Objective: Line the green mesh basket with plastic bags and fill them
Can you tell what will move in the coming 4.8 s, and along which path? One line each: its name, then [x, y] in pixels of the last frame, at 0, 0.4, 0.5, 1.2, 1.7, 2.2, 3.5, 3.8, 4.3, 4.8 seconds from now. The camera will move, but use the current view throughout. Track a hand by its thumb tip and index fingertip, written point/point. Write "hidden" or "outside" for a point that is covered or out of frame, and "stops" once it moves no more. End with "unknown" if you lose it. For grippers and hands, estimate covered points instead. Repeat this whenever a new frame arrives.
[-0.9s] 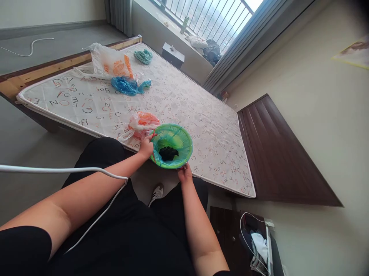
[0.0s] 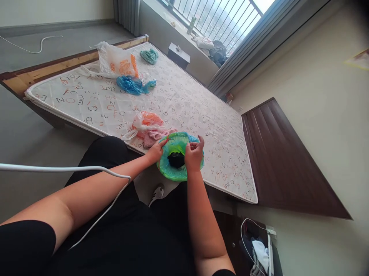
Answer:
green mesh basket: [178, 157] [178, 149] [178, 147] [182, 154] [180, 150] [178, 150] [178, 143] stops
blue plastic bag with red drawstring: [179, 155] [175, 139] [179, 146] [188, 152] [184, 149] [183, 148] [187, 145] [182, 148] [179, 150] [177, 151]
right hand: [191, 144]/[199, 136] [185, 164]/[185, 161] [183, 164]/[183, 164] [175, 145]/[177, 147] [197, 142]/[197, 148] [199, 143]/[199, 146] [215, 145]/[211, 145] [230, 147]/[223, 149] [225, 144]/[220, 149] [219, 143]/[213, 147]

